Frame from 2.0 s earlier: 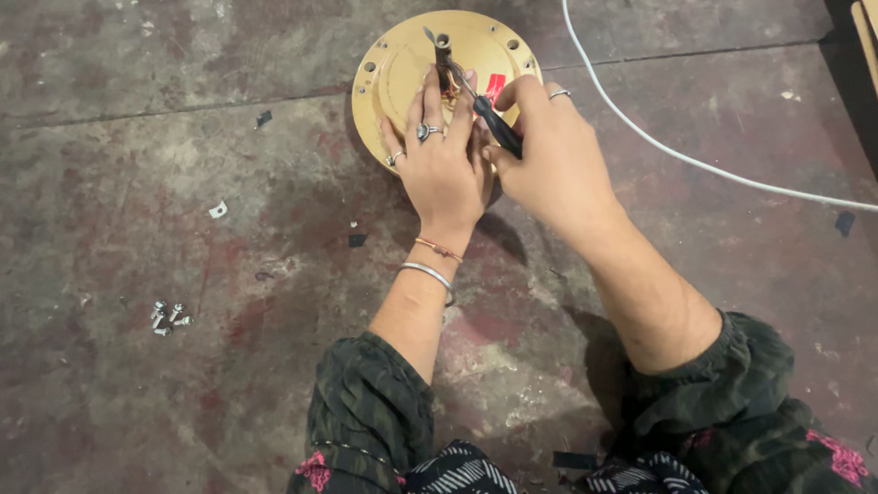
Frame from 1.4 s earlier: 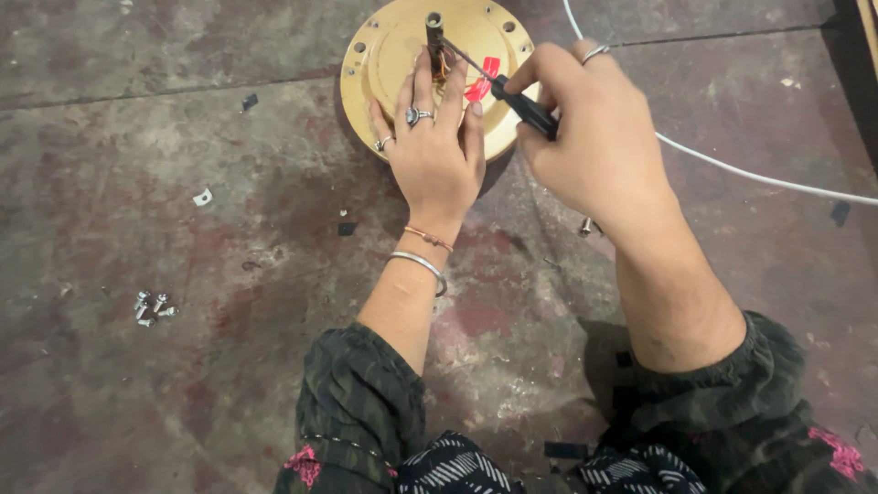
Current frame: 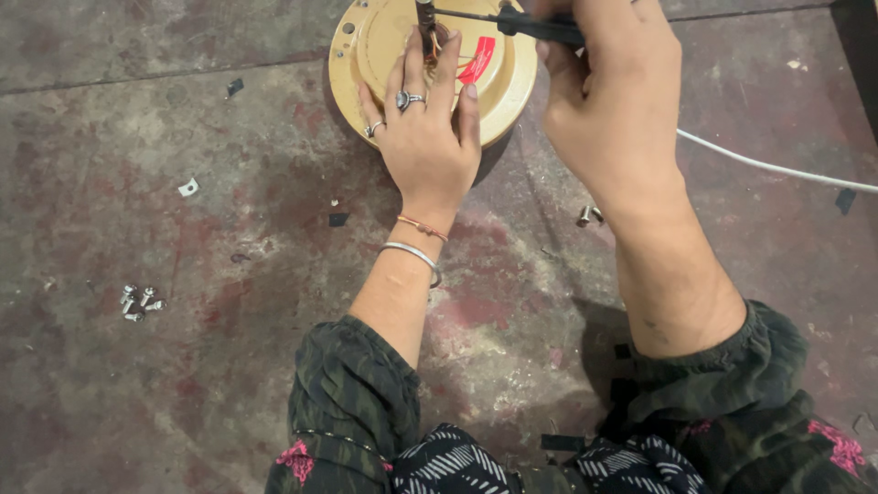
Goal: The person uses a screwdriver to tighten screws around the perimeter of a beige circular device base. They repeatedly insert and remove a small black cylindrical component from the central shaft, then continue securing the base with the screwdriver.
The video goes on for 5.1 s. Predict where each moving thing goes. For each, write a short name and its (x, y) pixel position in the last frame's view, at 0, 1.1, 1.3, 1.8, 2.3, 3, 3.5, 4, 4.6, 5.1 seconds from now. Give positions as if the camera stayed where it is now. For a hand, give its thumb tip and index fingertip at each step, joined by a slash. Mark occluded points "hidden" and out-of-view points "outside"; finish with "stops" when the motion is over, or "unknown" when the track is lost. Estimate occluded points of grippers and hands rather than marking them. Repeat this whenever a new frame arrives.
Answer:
black-handled screwdriver: (519, 23) (528, 31) (614, 0) (579, 19) (587, 69) (617, 84) (569, 108) (565, 80) (529, 123) (527, 121)
beige circular motor base with central shaft: (432, 66) (432, 66) (432, 66) (420, 83) (420, 75) (429, 72) (429, 72) (438, 77) stops
silver screw: (597, 214) (597, 214) (597, 214) (597, 214) (597, 214) hidden hidden (519, 131) (471, 133) (461, 148)
left hand: (468, 88)/(454, 36) (422, 93)/(437, 43) (362, 88)/(365, 42) (494, 123)/(426, 55) (459, 158)/(424, 52) (592, 233)/(600, 223) (590, 228)/(604, 208) (529, 152)/(535, 99) (457, 121)/(486, 82) (450, 140)/(484, 118)
right hand: (559, 45)/(550, 13) (520, 40)/(542, 19) outside outside (547, 47)/(558, 28) (569, 41)/(580, 29) (543, 91)/(544, 56) (558, 85)/(525, 60) (541, 127)/(496, 126) (536, 128)/(501, 122)

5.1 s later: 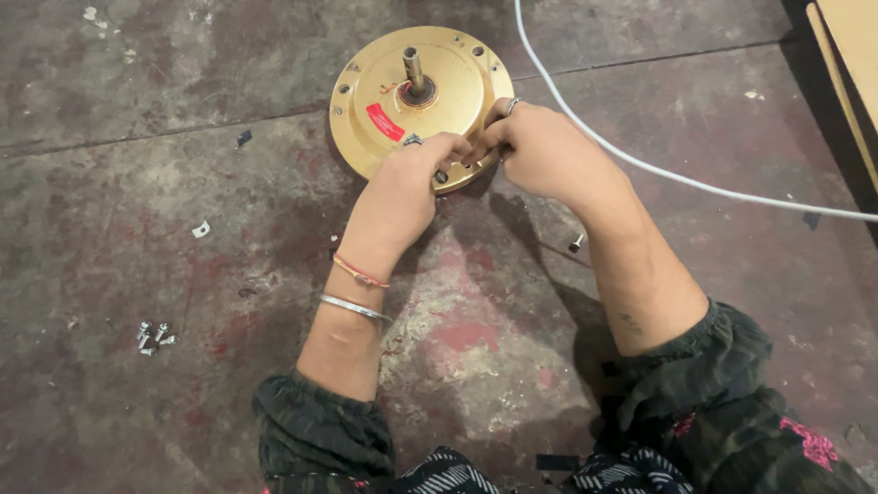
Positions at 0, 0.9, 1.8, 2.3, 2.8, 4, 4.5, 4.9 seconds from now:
black-handled screwdriver: (505, 151) (495, 109) (462, 125) (462, 125) (447, 125) (465, 110) (459, 115) (459, 117)
left hand: (432, 170)/(463, 150) (479, 188)/(419, 128) (477, 179)/(426, 132) stops
right hand: (514, 157)/(481, 152) (464, 111)/(485, 62) (457, 109)/(460, 66) (459, 109)/(460, 65) (443, 108)/(430, 68) (453, 86)/(470, 36) (451, 96)/(455, 45) (450, 96)/(452, 47)

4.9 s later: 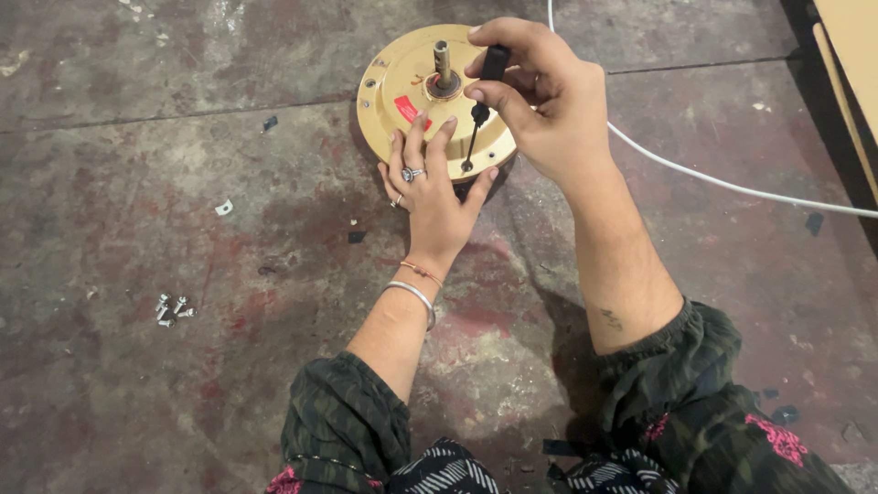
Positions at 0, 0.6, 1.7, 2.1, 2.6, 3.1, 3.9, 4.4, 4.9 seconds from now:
black-handled screwdriver: (481, 107) (474, 111) (463, 102) (474, 106) (470, 116) (476, 105) (471, 104) (463, 119) (485, 106)
left hand: (495, 173)/(450, 124) (495, 173)/(449, 123) (462, 101)/(446, 84) (464, 136)/(438, 89) (476, 116)/(468, 76) (476, 118)/(462, 74) (478, 120)/(422, 48) (466, 134)/(438, 39) (476, 121)/(438, 52)
right hand: (474, 86)/(480, 36) (471, 77)/(470, 30) (451, 96)/(444, 35) (460, 98)/(463, 67) (494, 91)/(464, 60) (462, 92)/(490, 58) (471, 112)/(484, 68) (477, 122)/(454, 86) (479, 118)/(490, 74)

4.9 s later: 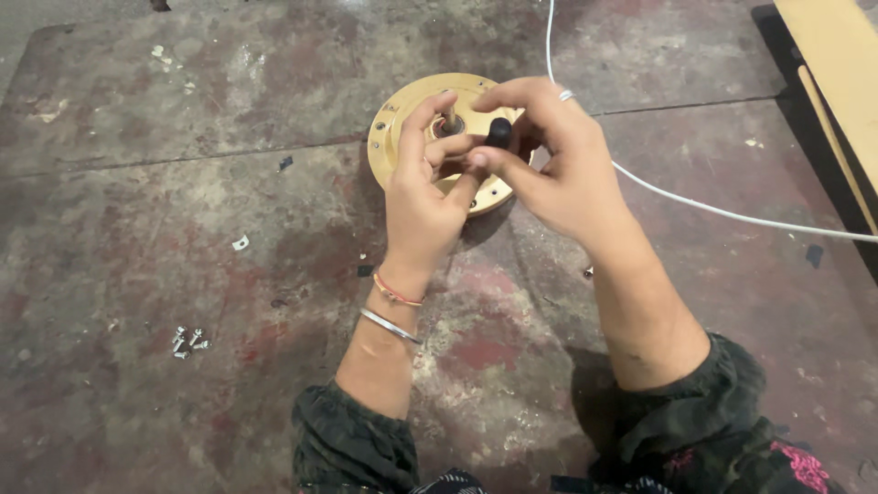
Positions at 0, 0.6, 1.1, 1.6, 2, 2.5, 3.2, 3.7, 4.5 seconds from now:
left hand: (484, 162)/(448, 99) (480, 173)/(474, 126) (477, 171)/(483, 144) (483, 166)/(461, 120) (506, 170)/(483, 126) (488, 163)/(477, 114) (494, 169)/(476, 98) (499, 157)/(474, 107) (500, 168)/(485, 107)
right hand: (487, 160)/(497, 120) (479, 159)/(484, 113) (476, 163)/(497, 119) (454, 167)/(495, 123) (483, 134)/(499, 116) (508, 140)/(488, 121) (496, 145)/(496, 113) (489, 151)/(505, 106) (488, 139)/(490, 109)

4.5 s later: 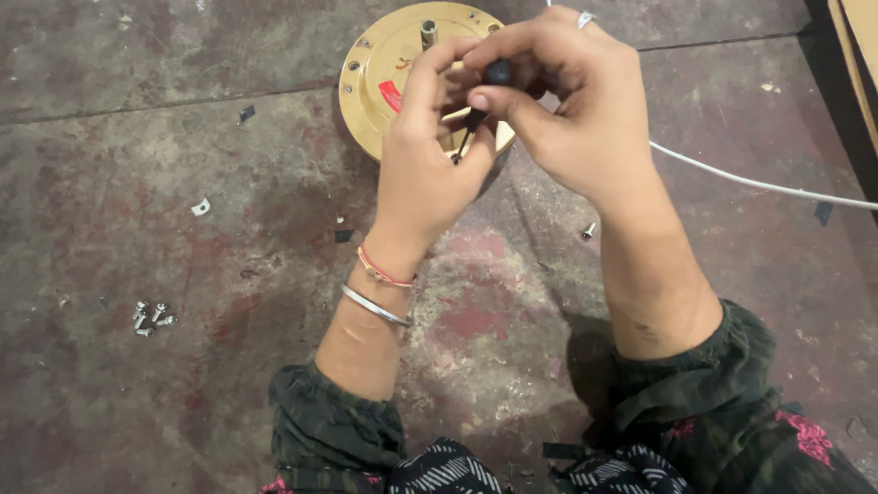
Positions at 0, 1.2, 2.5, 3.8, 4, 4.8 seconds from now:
left hand: (488, 125)/(470, 51) (483, 118)/(454, 43) (491, 126)/(434, 28) (485, 121)/(454, 38) (482, 116)/(443, 39) (484, 122)/(463, 42)
right hand: (473, 89)/(475, 52) (468, 89)/(484, 53) (465, 93)/(481, 75) (458, 103)/(490, 68) (481, 110)/(478, 67) (497, 113)/(468, 90)

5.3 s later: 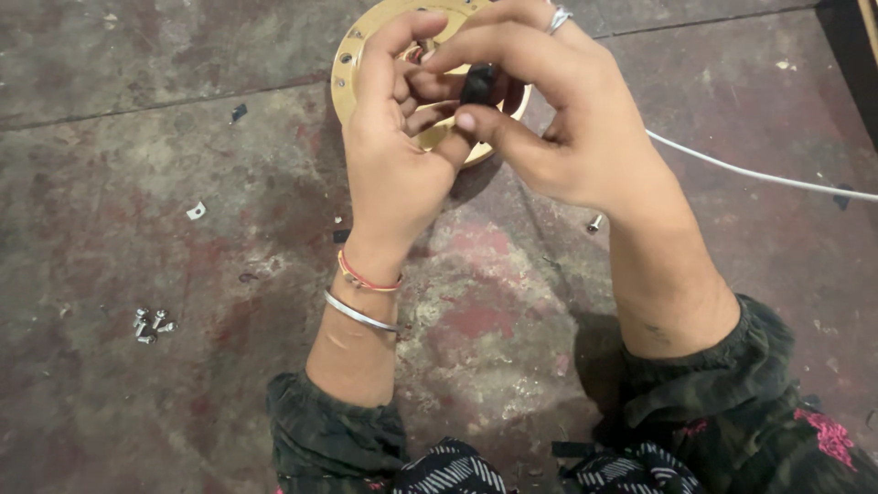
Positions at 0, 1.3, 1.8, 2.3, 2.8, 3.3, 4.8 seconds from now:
left hand: (468, 127)/(429, 37) (465, 118)/(439, 10) (474, 121)/(449, 27) (470, 119)/(437, 25) (479, 114)/(442, 24) (472, 129)/(445, 25) (466, 124)/(416, 22)
right hand: (471, 117)/(455, 73) (476, 105)/(455, 68) (473, 108)/(459, 61) (438, 112)/(464, 58) (452, 118)/(482, 74) (471, 129)/(466, 75) (480, 115)/(470, 80)

